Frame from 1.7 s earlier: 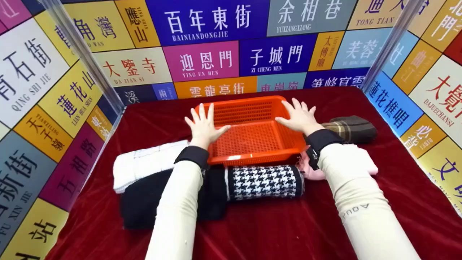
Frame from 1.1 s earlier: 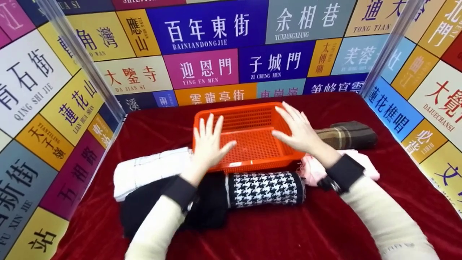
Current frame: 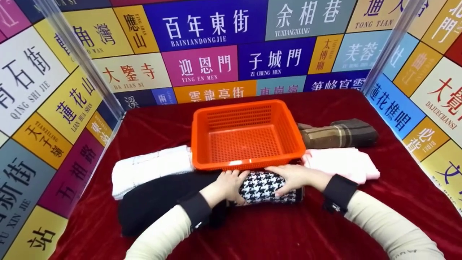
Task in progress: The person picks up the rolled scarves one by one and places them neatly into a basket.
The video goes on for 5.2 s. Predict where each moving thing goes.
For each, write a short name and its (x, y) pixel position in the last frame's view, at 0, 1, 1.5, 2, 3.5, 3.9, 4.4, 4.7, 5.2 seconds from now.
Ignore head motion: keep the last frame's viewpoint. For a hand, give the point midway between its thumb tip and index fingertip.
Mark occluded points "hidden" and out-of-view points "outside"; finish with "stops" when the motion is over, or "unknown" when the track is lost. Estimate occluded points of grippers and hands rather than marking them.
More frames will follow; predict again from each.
black-and-white houndstooth rolled scarf: (263, 187) (263, 189) (263, 188) (267, 186) (244, 116) (246, 122) (247, 123) stops
left hand: (251, 183) (249, 184) (248, 185) (248, 184) (220, 110) (224, 117) (230, 122) (238, 131) (236, 124)
right hand: (275, 177) (277, 181) (277, 180) (282, 178) (272, 102) (279, 111) (268, 110) (265, 105) (268, 99)

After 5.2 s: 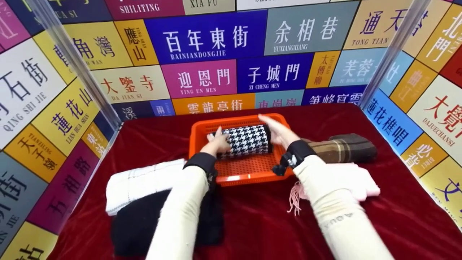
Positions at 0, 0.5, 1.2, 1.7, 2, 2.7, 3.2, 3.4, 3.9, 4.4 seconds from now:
black rolled scarf: (157, 220) (157, 220) (157, 220) (165, 229) (166, 230) (229, 258) (262, 218) (262, 215) (258, 218) (254, 215)
left hand: (235, 138) (235, 139) (175, 208) (168, 216) (166, 217) (216, 219) (252, 200) (251, 200) (240, 202) (229, 205)
right hand: (267, 113) (319, 105) (311, 191) (305, 193) (307, 194) (318, 187) (321, 185) (308, 189) (281, 198) (284, 200)

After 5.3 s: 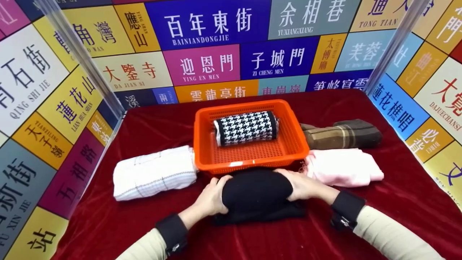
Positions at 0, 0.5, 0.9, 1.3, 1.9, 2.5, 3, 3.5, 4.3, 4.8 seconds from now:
black rolled scarf: (257, 195) (259, 193) (264, 191) (269, 182) (265, 143) (254, 136) (251, 142) stops
left hand: (234, 191) (230, 189) (229, 188) (227, 180) (221, 134) (223, 123) (225, 136) (237, 137) (243, 146) (243, 143)
right hand: (284, 182) (290, 179) (302, 176) (312, 167) (314, 123) (292, 116) (287, 130) (277, 134) (269, 148) (270, 145)

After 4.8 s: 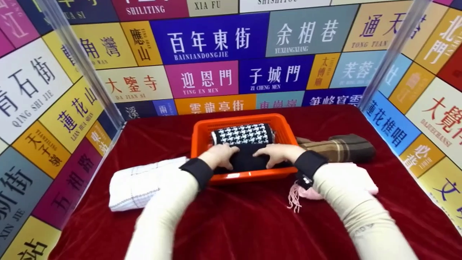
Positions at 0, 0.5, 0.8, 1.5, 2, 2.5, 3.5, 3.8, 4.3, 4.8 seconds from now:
white checked rolled scarf: (148, 183) (148, 183) (148, 183) (154, 184) (152, 182) (150, 183) (205, 181) (248, 213) (255, 221) (256, 222)
left hand: (240, 155) (185, 140) (167, 160) (166, 175) (164, 174) (160, 174) (209, 164) (249, 187) (259, 196) (245, 205)
right hand: (266, 157) (313, 129) (314, 157) (304, 186) (304, 187) (308, 185) (305, 181) (305, 176) (278, 195) (278, 199)

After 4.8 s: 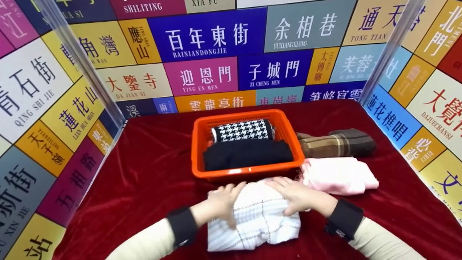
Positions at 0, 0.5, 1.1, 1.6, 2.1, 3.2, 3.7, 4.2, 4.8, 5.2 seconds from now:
white checked rolled scarf: (253, 214) (252, 209) (254, 204) (254, 208) (255, 207) (256, 184) (247, 136) (246, 107) (247, 132) (246, 134)
left hand: (245, 200) (232, 196) (233, 190) (235, 195) (234, 195) (222, 161) (214, 116) (222, 106) (225, 131) (225, 132)
right hand: (278, 193) (279, 186) (280, 182) (282, 188) (284, 188) (299, 160) (291, 116) (280, 100) (274, 125) (276, 127)

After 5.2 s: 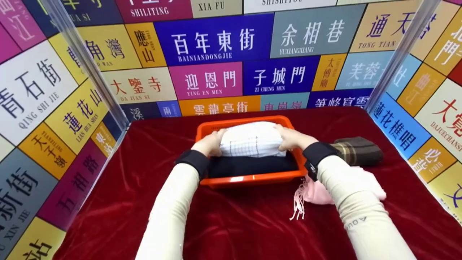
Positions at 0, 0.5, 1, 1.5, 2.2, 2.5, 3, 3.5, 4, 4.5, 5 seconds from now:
pink fringed rolled scarf: (323, 191) (323, 191) (323, 191) (323, 191) (342, 187) (341, 186) (343, 188) (336, 200) (264, 212) (251, 210) (254, 211)
left hand: (228, 138) (232, 138) (227, 135) (226, 155) (248, 203) (245, 202) (240, 202) (235, 198) (246, 192) (246, 203) (245, 201)
right hand: (280, 134) (281, 135) (285, 132) (352, 142) (339, 180) (333, 179) (334, 179) (330, 188) (258, 200) (255, 202) (270, 201)

